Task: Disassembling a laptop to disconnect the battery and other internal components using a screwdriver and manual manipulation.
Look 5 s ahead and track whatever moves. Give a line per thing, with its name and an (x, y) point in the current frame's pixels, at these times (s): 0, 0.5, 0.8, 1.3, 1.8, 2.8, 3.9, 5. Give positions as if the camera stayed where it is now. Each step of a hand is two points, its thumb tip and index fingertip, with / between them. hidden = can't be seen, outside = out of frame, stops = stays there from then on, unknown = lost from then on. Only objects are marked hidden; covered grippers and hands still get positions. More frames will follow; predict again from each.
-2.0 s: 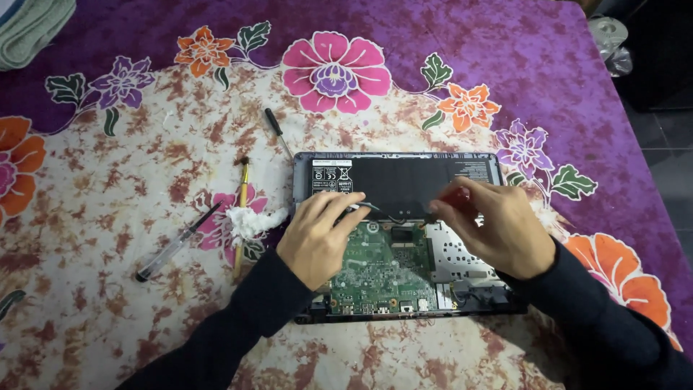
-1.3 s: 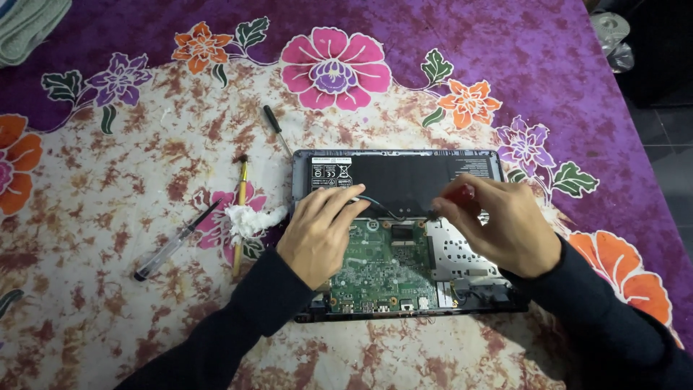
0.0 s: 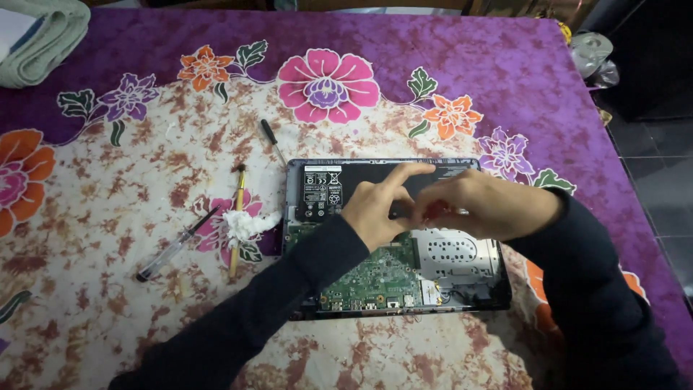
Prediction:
red-handled screwdriver: (433, 210) (423, 204) (426, 205) (425, 200) (429, 197) stops
left hand: (421, 223)/(434, 167) (433, 220)/(433, 182) (443, 214)/(431, 193) (432, 214)/(427, 208) (430, 219)/(425, 204) (430, 213)/(429, 195) (426, 214)/(426, 200) (433, 218)/(424, 206)
right hand: (425, 226)/(418, 222) (417, 206)/(413, 206) (427, 196)/(424, 205) (445, 192)/(429, 208) (419, 211)/(438, 205) (420, 205)/(431, 192) (428, 205)/(437, 202) (424, 205)/(444, 204)

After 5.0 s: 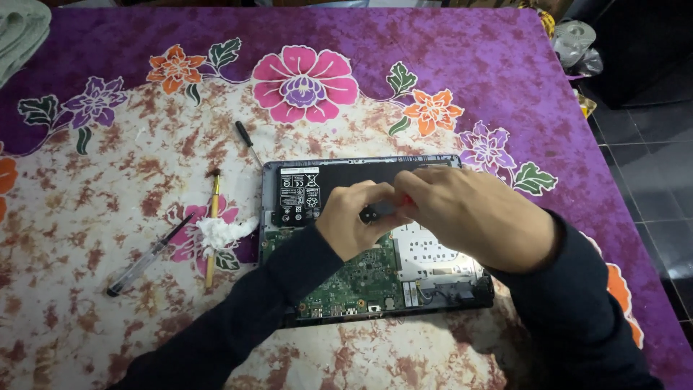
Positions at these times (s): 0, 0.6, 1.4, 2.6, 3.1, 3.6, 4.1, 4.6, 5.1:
right hand: (398, 207)/(419, 205) (418, 205)/(394, 206) (422, 201)/(415, 213) (404, 209)/(405, 213) (405, 207)/(420, 209) (417, 202)/(412, 212) (414, 199)/(409, 207) (399, 213)/(420, 208) (420, 205)/(406, 209)

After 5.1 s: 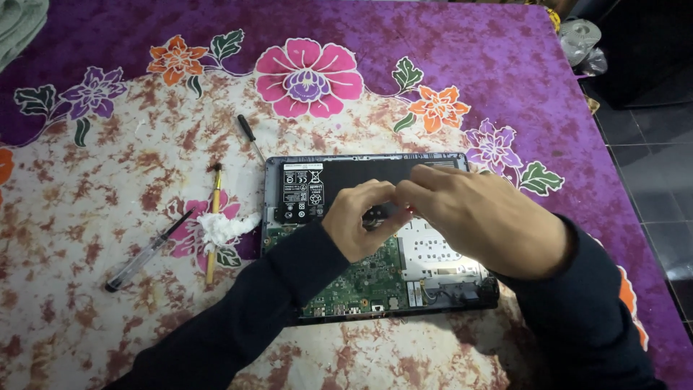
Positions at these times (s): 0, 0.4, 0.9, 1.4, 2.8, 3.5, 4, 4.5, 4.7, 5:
red-handled screwdriver: (409, 208) (409, 210) (408, 208) (413, 208) (410, 203) (411, 204) (420, 195) (432, 186) (435, 190) (422, 193)
left hand: (409, 213)/(405, 213) (405, 214)/(402, 214) (412, 215)/(404, 211) (414, 220)/(407, 211) (411, 216)/(406, 208) (414, 216)/(407, 209) (413, 215)/(411, 190) (403, 201)/(399, 194) (400, 194)/(393, 188) (405, 206)/(397, 186)
right hand: (428, 204)/(413, 207) (431, 204)/(401, 203) (418, 210)/(414, 212) (406, 217)/(429, 216) (415, 204)/(422, 206) (419, 206)/(425, 209) (422, 195)/(442, 197) (432, 192)/(450, 183) (437, 194)/(454, 191) (426, 191)/(446, 194)

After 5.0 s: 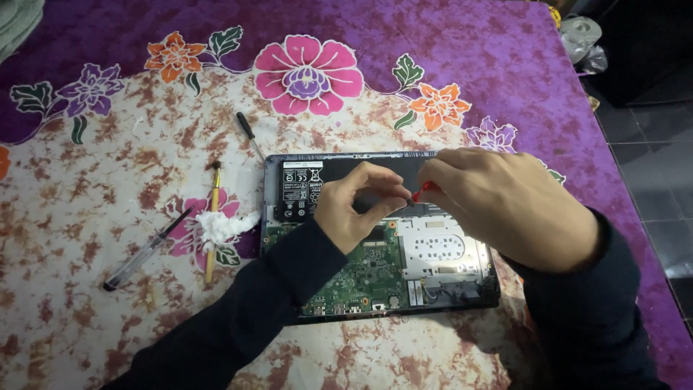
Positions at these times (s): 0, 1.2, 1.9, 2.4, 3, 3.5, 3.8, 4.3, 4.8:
red-handled screwdriver: (424, 191) (416, 219) (332, 223) (290, 206) (282, 211) (282, 220) (277, 209) (279, 204) (276, 208)
left hand: (407, 204)/(398, 184) (337, 262)/(336, 256) (344, 320)/(339, 289) (344, 315)/(336, 290) (341, 311)/(333, 291) (291, 228)/(291, 185) (300, 215)/(289, 202) (297, 219)/(291, 206) (294, 217)/(281, 209)
right hand: (428, 189)/(449, 192) (408, 231)/(425, 225) (320, 232)/(313, 222) (283, 212)/(285, 204) (275, 218)/(282, 213) (269, 227)/(273, 227) (258, 217)/(258, 203) (257, 212)/(260, 206) (259, 215)/(253, 208)

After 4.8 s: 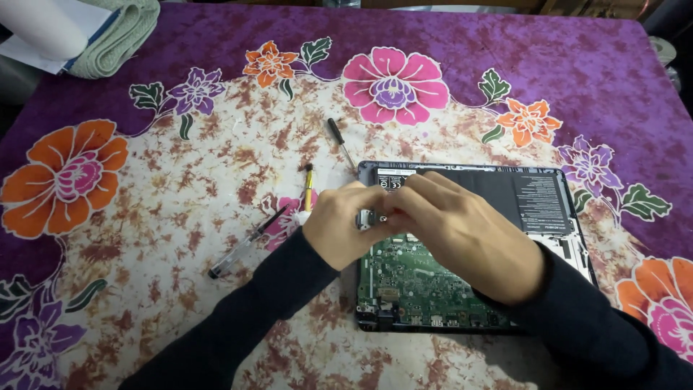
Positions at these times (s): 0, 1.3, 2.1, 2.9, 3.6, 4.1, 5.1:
left hand: (399, 223)/(388, 214) (403, 226)/(391, 213) (402, 219)/(399, 214) (400, 221)/(397, 207) (404, 221)/(394, 213) (399, 218)/(403, 207) (403, 228)/(396, 217)
right hand: (391, 218)/(387, 210) (388, 213)/(398, 205) (413, 212)/(393, 215) (393, 216)/(402, 207) (388, 210)/(405, 207) (407, 205)/(402, 218) (400, 214)/(404, 223)

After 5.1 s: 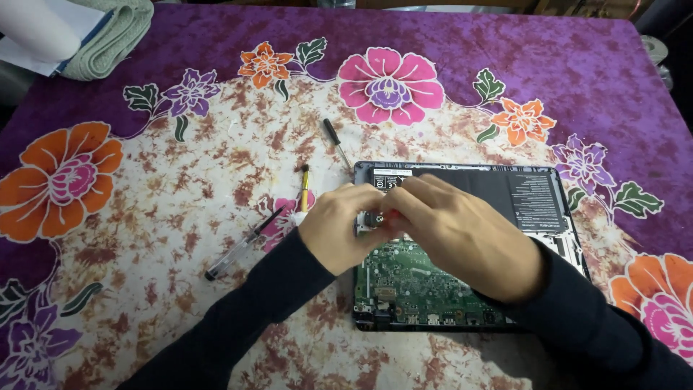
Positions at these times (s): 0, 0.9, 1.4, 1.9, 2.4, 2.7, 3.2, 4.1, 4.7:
left hand: (399, 228)/(391, 216) (395, 226)/(385, 215) (401, 223)/(397, 210) (391, 224)/(385, 216) (402, 233)/(402, 203) (406, 229)/(402, 202) (394, 223)/(388, 216) (407, 227)/(396, 212) (403, 229)/(381, 221)
right hand: (395, 214)/(399, 223) (385, 221)/(394, 217) (410, 214)/(394, 212) (379, 229)/(389, 214) (403, 221)/(395, 217) (404, 221)/(395, 216) (389, 226)/(394, 219) (400, 220)/(389, 209) (390, 227)/(395, 222)

